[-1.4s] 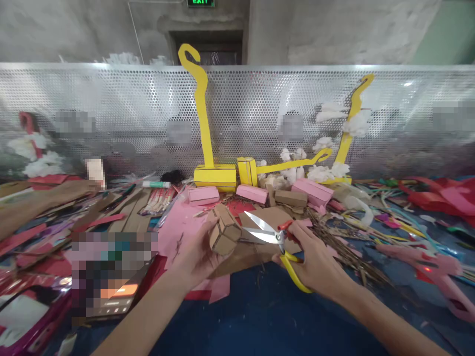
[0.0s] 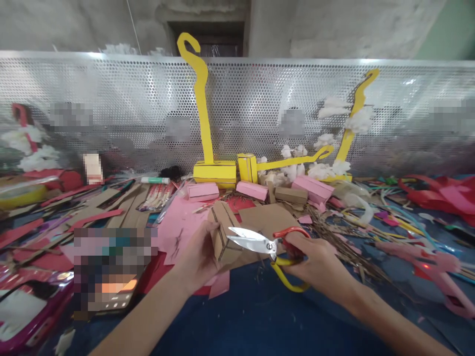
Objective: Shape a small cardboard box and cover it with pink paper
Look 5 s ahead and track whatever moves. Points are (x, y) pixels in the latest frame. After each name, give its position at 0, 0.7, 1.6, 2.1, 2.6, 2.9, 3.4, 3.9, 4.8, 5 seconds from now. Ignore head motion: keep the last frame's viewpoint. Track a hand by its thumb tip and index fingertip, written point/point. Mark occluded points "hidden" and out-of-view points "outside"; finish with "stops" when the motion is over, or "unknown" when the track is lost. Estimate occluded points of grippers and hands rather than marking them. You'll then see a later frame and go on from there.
small brown cardboard box: (225, 232) (224, 225) (229, 228) (229, 229) (230, 232) (230, 232) (221, 226) (223, 219) (226, 220) (226, 220)
scissors with red and yellow handles: (272, 247) (282, 229) (266, 254) (271, 249) (271, 252) (272, 250) (278, 235) (274, 241) (270, 246) (273, 246)
left hand: (221, 224)/(233, 221) (221, 221)/(227, 216) (226, 221)/(242, 223) (226, 223)/(239, 220) (229, 223)/(239, 225) (230, 224)/(237, 222) (218, 216)/(226, 214) (211, 211)/(224, 210) (219, 215)/(231, 215) (220, 215)/(231, 214)
right hand: (288, 258)/(292, 259) (279, 244)/(287, 235) (279, 261)/(280, 256) (284, 252)/(287, 256) (280, 253)/(280, 247) (288, 247)/(285, 251) (278, 244)/(284, 233) (282, 253)/(277, 237) (284, 256)/(290, 258) (282, 252)/(290, 257)

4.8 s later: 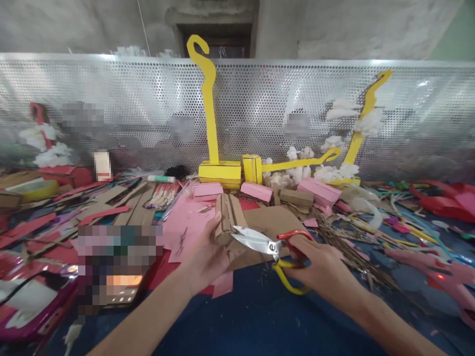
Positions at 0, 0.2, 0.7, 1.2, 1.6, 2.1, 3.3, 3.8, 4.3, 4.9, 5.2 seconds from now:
small brown cardboard box: (231, 221) (231, 221) (232, 220) (234, 228) (236, 230) (235, 230) (234, 235) (234, 236) (238, 240) stops
left hand: (224, 214)/(235, 216) (225, 215)/(236, 214) (227, 217)/(239, 221) (236, 222)/(252, 230) (237, 223)/(249, 238) (233, 219)/(248, 233) (234, 223)/(249, 233) (235, 222)/(249, 234) (239, 225)/(254, 235) stops
right hand: (289, 259)/(295, 261) (287, 255)/(295, 260) (283, 255)/(284, 241) (287, 256)/(288, 254) (288, 254)/(294, 258) (286, 255)/(291, 257) (287, 257)/(287, 259) (288, 258)/(288, 262) (291, 249)/(289, 247) (290, 241)/(294, 234) (293, 243)/(286, 225)

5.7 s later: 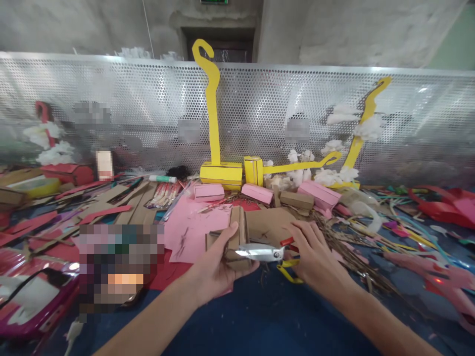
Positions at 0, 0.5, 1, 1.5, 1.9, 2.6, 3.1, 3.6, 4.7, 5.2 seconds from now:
small brown cardboard box: (237, 238) (238, 238) (229, 226) (230, 226) (237, 230) (237, 231) (225, 224) (226, 225) (226, 227) (224, 228)
scissors with red and yellow handles: (278, 254) (280, 263) (283, 260) (282, 260) (277, 226) (278, 221) (271, 229) (274, 232) (274, 235) (279, 231)
left hand: (238, 225)/(246, 230) (239, 226)/(249, 234) (231, 218)/(238, 224) (230, 218)/(239, 229) (237, 224)/(252, 229) (232, 226)/(253, 234) (218, 213)/(234, 228) (217, 218)/(238, 235) (220, 220)/(230, 247) (215, 223)/(241, 238)
right hand: (293, 248)/(282, 228) (300, 263)/(291, 256) (301, 262)/(292, 255) (297, 257)/(295, 244) (278, 246)/(285, 246) (293, 230)/(303, 252) (287, 235)/(296, 255) (286, 234)/(289, 255) (295, 228)/(284, 232) (297, 246)/(293, 263)

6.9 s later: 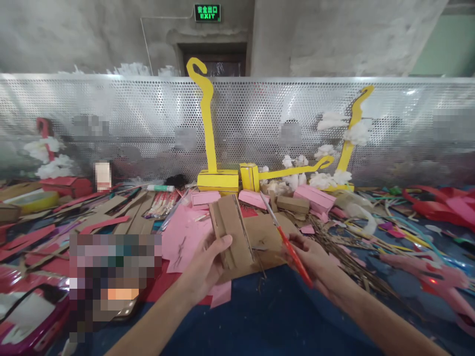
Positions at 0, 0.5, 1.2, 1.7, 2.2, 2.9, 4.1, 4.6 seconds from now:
small brown cardboard box: (231, 233) (235, 232) (233, 240) (231, 238) (231, 231) (231, 237) (245, 250) (260, 266)
scissors with red and yellow handles: (279, 228) (290, 225) (290, 226) (289, 228) (278, 242) (284, 237) (270, 242) (270, 242)
left hand: (235, 235)/(232, 220) (246, 253)/(240, 229) (238, 235)/(235, 223) (229, 225)/(231, 219) (235, 233)/(231, 215) (239, 234)/(232, 216) (253, 261)/(248, 226) (271, 296)/(262, 240)
right hand: (280, 245)/(285, 243) (287, 246)/(284, 234) (285, 238)/(285, 239) (284, 244)/(287, 245) (274, 257)/(278, 246) (284, 251)/(291, 233) (288, 260)/(279, 243) (282, 281)/(281, 277)

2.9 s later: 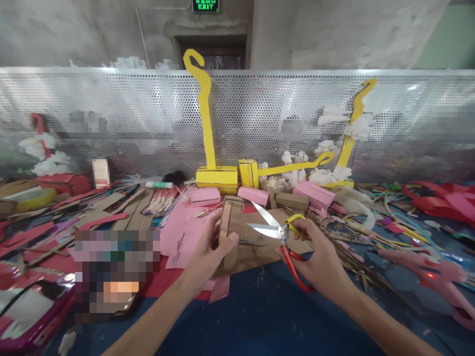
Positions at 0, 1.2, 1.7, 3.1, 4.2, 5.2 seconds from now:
small brown cardboard box: (229, 233) (243, 246) (258, 261) (254, 266) (241, 244) (241, 244)
scissors with red and yellow handles: (283, 233) (273, 237) stops
left hand: (237, 231)/(230, 212) (251, 257)/(246, 222) (269, 291)/(260, 236) (263, 283)/(259, 241) (243, 238)/(241, 229) (239, 237)/(245, 235)
right hand: (283, 247)/(290, 229) (287, 255)/(278, 239) (280, 276)/(279, 272) (274, 273)/(263, 251) (258, 273)/(253, 238) (265, 264)/(264, 249)

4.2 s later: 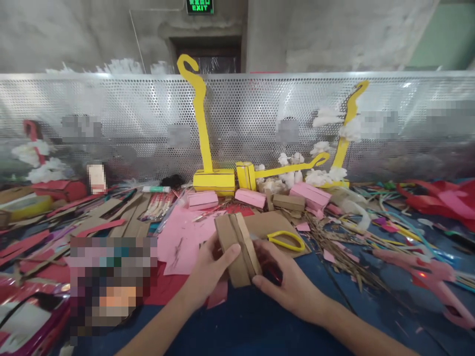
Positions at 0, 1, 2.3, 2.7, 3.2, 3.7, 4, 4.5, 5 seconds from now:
small brown cardboard box: (237, 249) (237, 249) (232, 242) (230, 240) (243, 246) (255, 246) (253, 247) (264, 252) (264, 257)
left hand: (239, 243)/(238, 233) (235, 242)/(242, 239) (228, 236)/(237, 230) (226, 236)/(236, 231) (253, 264)/(249, 245) (250, 262)/(251, 257) (254, 269)/(253, 256) (250, 259)/(250, 264) (250, 262)/(245, 242)
right hand: (255, 277)/(250, 243) (261, 268)/(260, 254) (287, 243)/(289, 269) (271, 250)/(278, 270) (263, 262)/(258, 241) (265, 254)/(257, 238) (257, 276)/(260, 235) (266, 268)/(264, 229) (271, 262)/(246, 250)

